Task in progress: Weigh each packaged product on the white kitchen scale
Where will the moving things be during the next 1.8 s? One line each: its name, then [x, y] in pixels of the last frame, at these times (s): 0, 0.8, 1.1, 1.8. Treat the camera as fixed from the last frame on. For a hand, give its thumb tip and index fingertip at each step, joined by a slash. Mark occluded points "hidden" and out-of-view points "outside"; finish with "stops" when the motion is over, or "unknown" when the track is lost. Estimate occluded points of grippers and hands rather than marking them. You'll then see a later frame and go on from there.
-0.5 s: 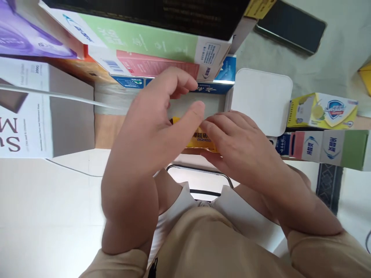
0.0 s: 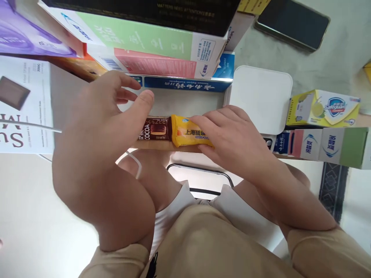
yellow sulfur soap packet: [196, 131] [241, 113] [249, 109] [282, 103]
left hand: [154, 97]/[143, 91] [227, 130]/[235, 97] [232, 125]/[244, 99] [248, 96]/[256, 91]
right hand: [202, 138]/[195, 123] [265, 120]/[245, 108] [269, 116]/[246, 100] [363, 136]/[342, 92]

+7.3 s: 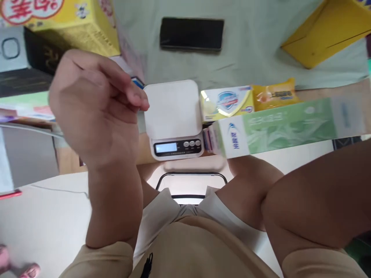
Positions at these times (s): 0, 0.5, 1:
brown cocoa bar: hidden [75, 164] [89, 165]
left hand: [111, 73]/[121, 81] [39, 136]/[44, 141] [74, 144]/[81, 146]

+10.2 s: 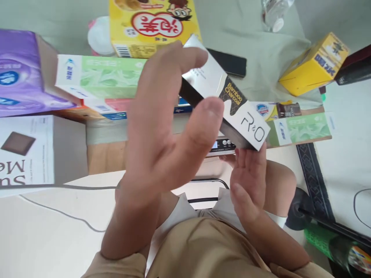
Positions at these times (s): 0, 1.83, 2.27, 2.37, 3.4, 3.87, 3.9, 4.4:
silver and black R&O toothpaste box: [223, 97] [229, 113] [222, 109] [224, 108] [300, 111] [360, 112] [361, 114] [341, 121]
left hand: [202, 99]/[211, 64] [231, 90]/[228, 98] [224, 95]/[223, 101] [225, 94]/[222, 100] [241, 76]/[245, 53] [357, 123]/[335, 70] [355, 129]/[338, 74] [295, 146]/[321, 105]
right hand: [230, 183]/[262, 142] [244, 124]/[240, 101] [217, 132]/[215, 113] [215, 133]/[212, 112] [327, 151]/[325, 101] outside outside outside

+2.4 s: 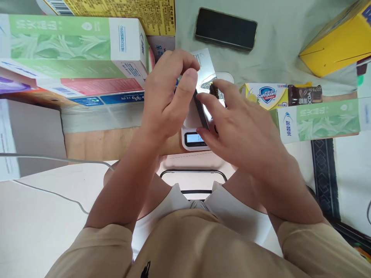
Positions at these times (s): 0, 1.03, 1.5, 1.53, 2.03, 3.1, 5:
silver and black R&O toothpaste box: [207, 93] [315, 97] outside outside outside [354, 113] hidden
left hand: [197, 68]/[204, 80] [209, 27]/outside outside outside [301, 148]/[355, 87] [293, 145]/[303, 101] [272, 146]/[285, 107]

